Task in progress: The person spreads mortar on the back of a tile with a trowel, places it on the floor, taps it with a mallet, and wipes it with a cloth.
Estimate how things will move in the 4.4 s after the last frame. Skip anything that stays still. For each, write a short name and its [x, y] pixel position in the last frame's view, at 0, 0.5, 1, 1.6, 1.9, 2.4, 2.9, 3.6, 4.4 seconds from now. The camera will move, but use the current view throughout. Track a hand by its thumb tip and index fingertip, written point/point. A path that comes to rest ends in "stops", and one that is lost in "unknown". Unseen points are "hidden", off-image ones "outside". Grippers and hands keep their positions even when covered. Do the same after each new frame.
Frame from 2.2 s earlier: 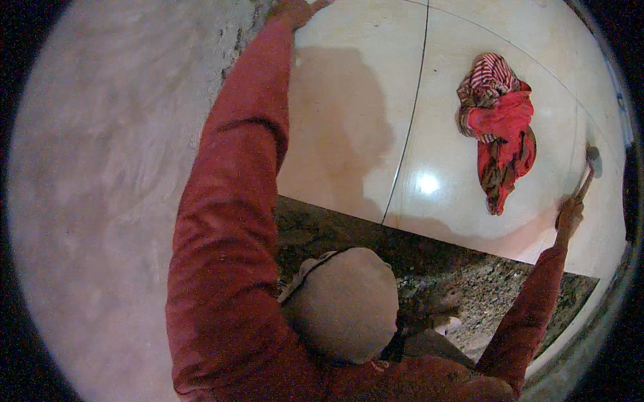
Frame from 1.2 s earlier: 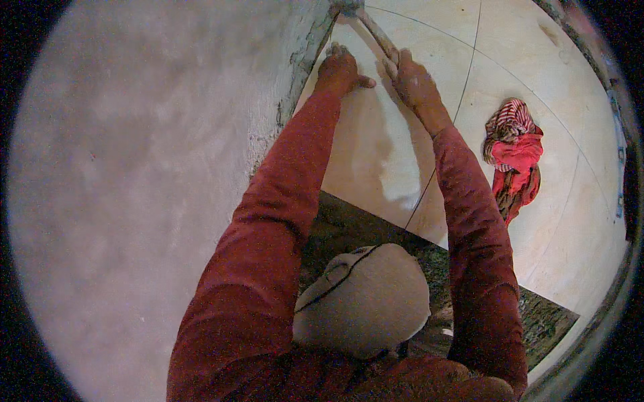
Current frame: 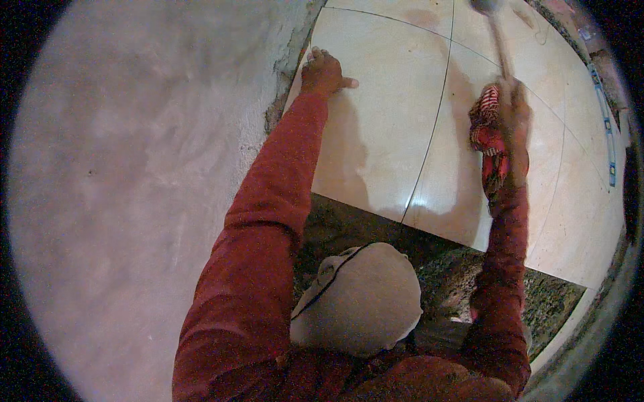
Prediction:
rubber mallet with wooden handle: [497, 40] [536, 109] stops
red cloth with striped end: [489, 139] [495, 126] [386, 22] [382, 20] [469, 60] [355, 2] [372, 12] [477, 55] [473, 98]
right hand: [491, 89]/[495, 78] [496, 119]/[513, 104] [356, 20]/[360, 7] [378, 23]/[376, 8] [472, 39]/[477, 30] outside/[330, 0] [330, 19]/[333, 7] [475, 37]/[478, 27] [433, 89]/[444, 70]

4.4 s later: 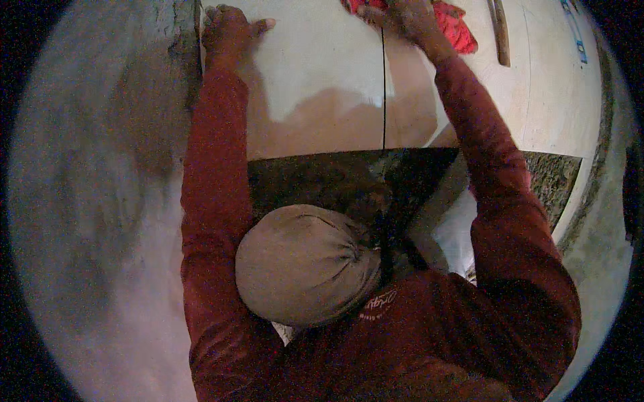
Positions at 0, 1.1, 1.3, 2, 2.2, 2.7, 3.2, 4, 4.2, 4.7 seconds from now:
rubber mallet with wooden handle: [500, 22] hidden hidden [497, 20] [508, 23] outside outside [379, 8] [468, 5] [478, 35]
red cloth with striped end: [438, 20] [530, 101] [546, 116] [542, 101] [542, 101] [542, 101] [542, 101] [542, 101] [542, 101] [528, 77]
left hand: [269, 22]/[223, 9] [375, 105]/[363, 76] [377, 109]/[369, 80] [378, 123]/[371, 103] [302, 44]/[271, 27] [292, 43]/[247, 22] [288, 48]/[246, 27] [294, 43]/[246, 20] [287, 43]/[239, 22] [294, 45]/[248, 24]
right hand: [371, 10]/outside [521, 36]/[516, 36] [484, 27]/[488, 20] [477, 26]/[491, 5] [494, 42]/[501, 33] outside [300, 1]/outside [399, 44]/[404, 41] [457, 44]/[459, 45] [519, 46]/[525, 35]

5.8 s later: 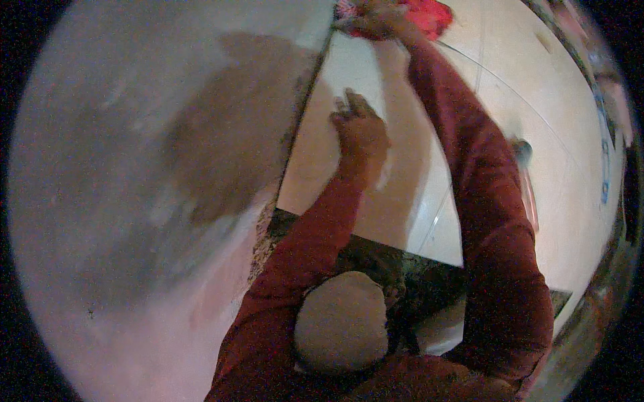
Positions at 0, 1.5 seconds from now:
red cloth with striped end: [408, 16] [520, 273]
left hand: [386, 141]/[359, 102] [359, 119]/[342, 94]
right hand: [352, 24]/[357, 6] [515, 269]/[514, 265]

